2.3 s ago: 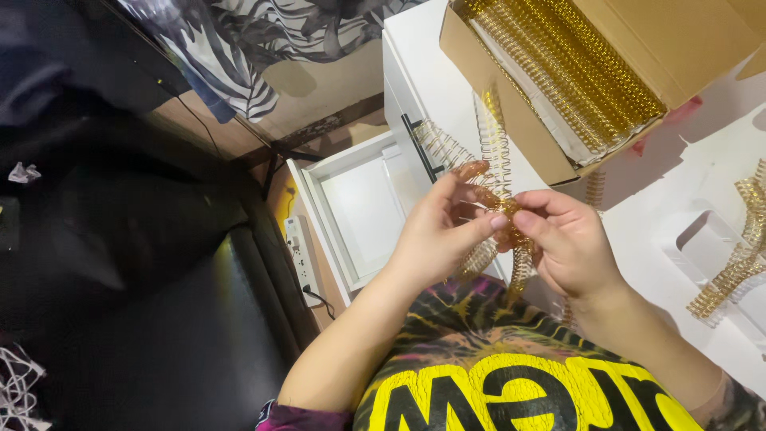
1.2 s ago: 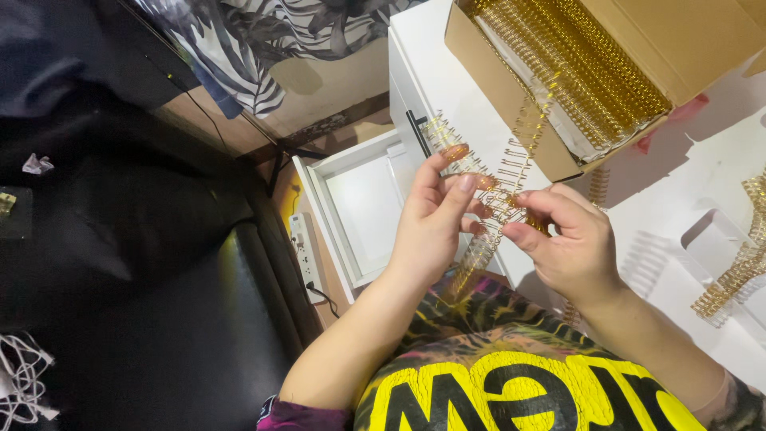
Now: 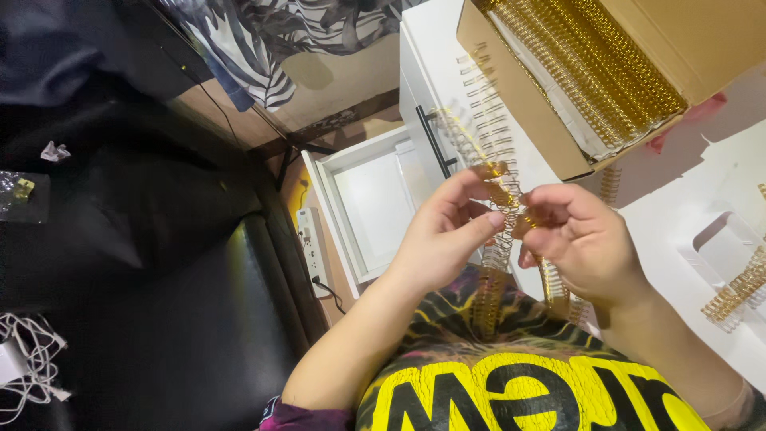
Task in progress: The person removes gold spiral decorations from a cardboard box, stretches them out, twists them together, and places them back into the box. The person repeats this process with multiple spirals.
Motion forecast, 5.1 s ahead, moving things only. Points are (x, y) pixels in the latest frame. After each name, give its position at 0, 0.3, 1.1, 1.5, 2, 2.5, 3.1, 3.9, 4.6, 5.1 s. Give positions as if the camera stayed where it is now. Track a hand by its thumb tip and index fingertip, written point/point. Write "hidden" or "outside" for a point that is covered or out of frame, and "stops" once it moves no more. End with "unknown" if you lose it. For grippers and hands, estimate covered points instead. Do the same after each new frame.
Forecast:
pair of intertwined gold spirals: (509, 201) (520, 205) (506, 184) (518, 190) (514, 193) (523, 187) (530, 195) (513, 185) (501, 194) (496, 191)
left hand: (501, 220)/(501, 175) (511, 244)/(503, 169) (500, 216)/(500, 182) (504, 203)/(510, 193) (491, 193)/(496, 180) (500, 195)/(511, 169) (519, 211)/(521, 178) (526, 204)/(508, 184) (509, 189)/(496, 172) (478, 182)/(472, 153)
right hand: (530, 233)/(529, 199) (535, 232)/(537, 196) (542, 216)/(519, 202) (532, 205)/(515, 207) (507, 235)/(532, 190) (536, 200)/(533, 192) (534, 197)/(529, 210) (526, 191)/(518, 178) (508, 204)/(502, 190) (507, 206)/(501, 196)

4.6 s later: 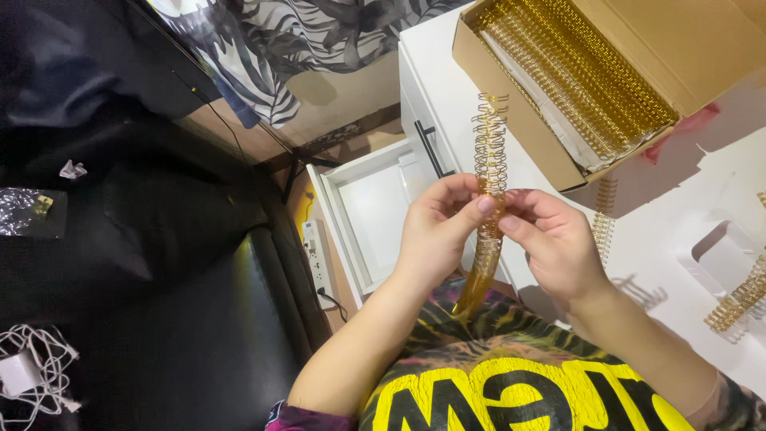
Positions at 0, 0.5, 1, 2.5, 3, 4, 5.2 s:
pair of intertwined gold spirals: (491, 204) (486, 201) (474, 200) (448, 197) (448, 195) (479, 209) (477, 211)
left hand: (497, 199)/(486, 182) (469, 192)/(463, 165) (478, 204)/(457, 166) (443, 198)/(433, 173) (441, 203)/(432, 177) (489, 218)/(471, 193) (482, 225)/(463, 190)
right hand: (497, 213)/(492, 200) (497, 215)/(491, 206) (495, 220)/(475, 224) (511, 227)/(518, 209) (517, 216)/(528, 201) (492, 221)/(499, 208) (478, 238)/(490, 209)

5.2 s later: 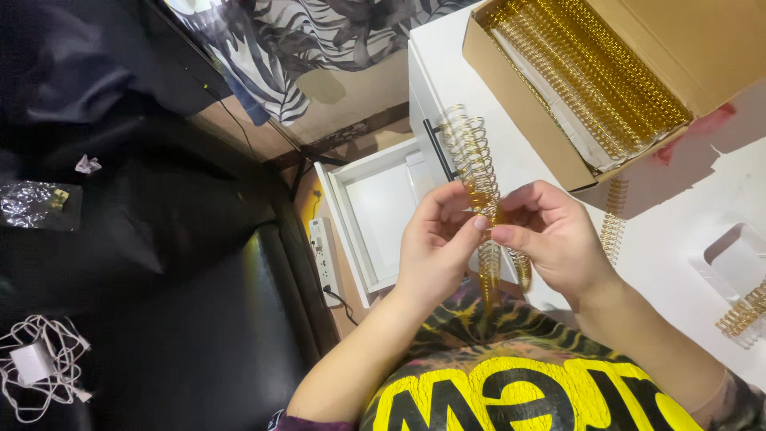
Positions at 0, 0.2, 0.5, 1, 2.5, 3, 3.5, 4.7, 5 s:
pair of intertwined gold spirals: (486, 206) (483, 202) (487, 207) (490, 205) (475, 151) (559, 85) (548, 80) (559, 102) (548, 80)
left hand: (491, 219)/(472, 184) (487, 216)/(473, 180) (486, 215)/(471, 180) (492, 218)/(483, 187) (447, 109)/(449, 102) (525, 21)/(492, 15) (517, 35)/(489, 12) (539, 73)/(535, 63) (603, 127)/(607, 92)
right hand: (486, 233)/(499, 204) (490, 232)/(503, 203) (491, 243)/(502, 210) (490, 237)/(505, 195) (549, 212)/(538, 201) (615, 161)/(613, 137) (593, 136)/(595, 114) (602, 160)/(603, 152) (596, 156)/(598, 152)

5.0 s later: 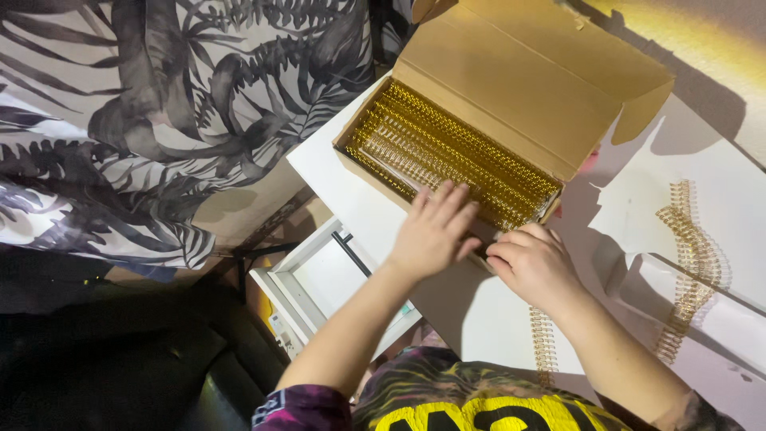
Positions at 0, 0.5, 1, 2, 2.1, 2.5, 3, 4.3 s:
pair of intertwined gold spirals: (421, 200) (425, 202) (424, 205) (426, 210) (427, 211) (422, 203) (419, 201) (428, 269)
cardboard box of gold spirals: (473, 141) (473, 141) (473, 141) (473, 141) (473, 141) (473, 141) (469, 144) (438, 179)
left hand: (483, 242)/(475, 205) (490, 246)/(486, 207) (484, 243)/(485, 213) (417, 221)/(413, 207) (418, 224)/(415, 200) (399, 214)/(382, 183) (420, 220)/(416, 221) (427, 274)/(434, 249)
right hand: (490, 258)/(491, 251) (505, 250)/(508, 240) (492, 247)/(507, 229) (478, 255)/(479, 246) (469, 261)/(474, 246) (469, 275)/(480, 249) (446, 265)/(450, 230) (490, 293)/(499, 276)

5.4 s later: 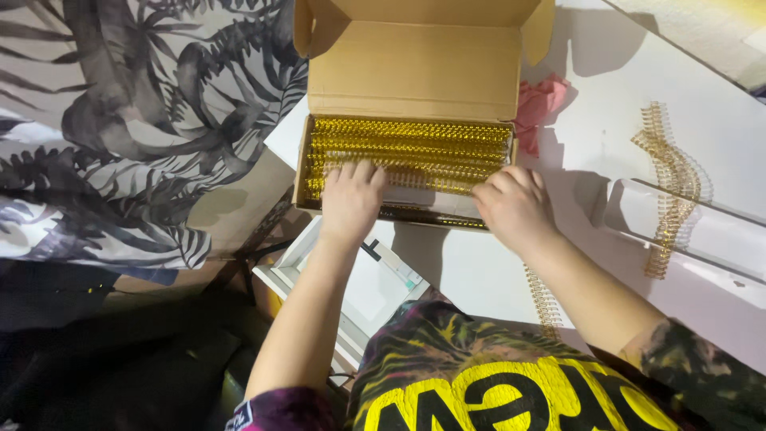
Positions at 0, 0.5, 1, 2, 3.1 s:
single gold spiral: (539, 287) (539, 287) (586, 294) (386, 302) (369, 233)
cardboard box of gold spirals: (410, 138) (410, 138) (413, 143) (418, 153) (418, 153)
left hand: (383, 182)/(378, 179) (388, 232)/(378, 205) (480, 263)/(482, 225) (361, 250)/(338, 231) (379, 231)/(369, 216)
right hand: (474, 200)/(477, 193) (547, 249)/(552, 236) (573, 298)/(580, 276) (425, 319)/(412, 289) (421, 228)/(417, 221)

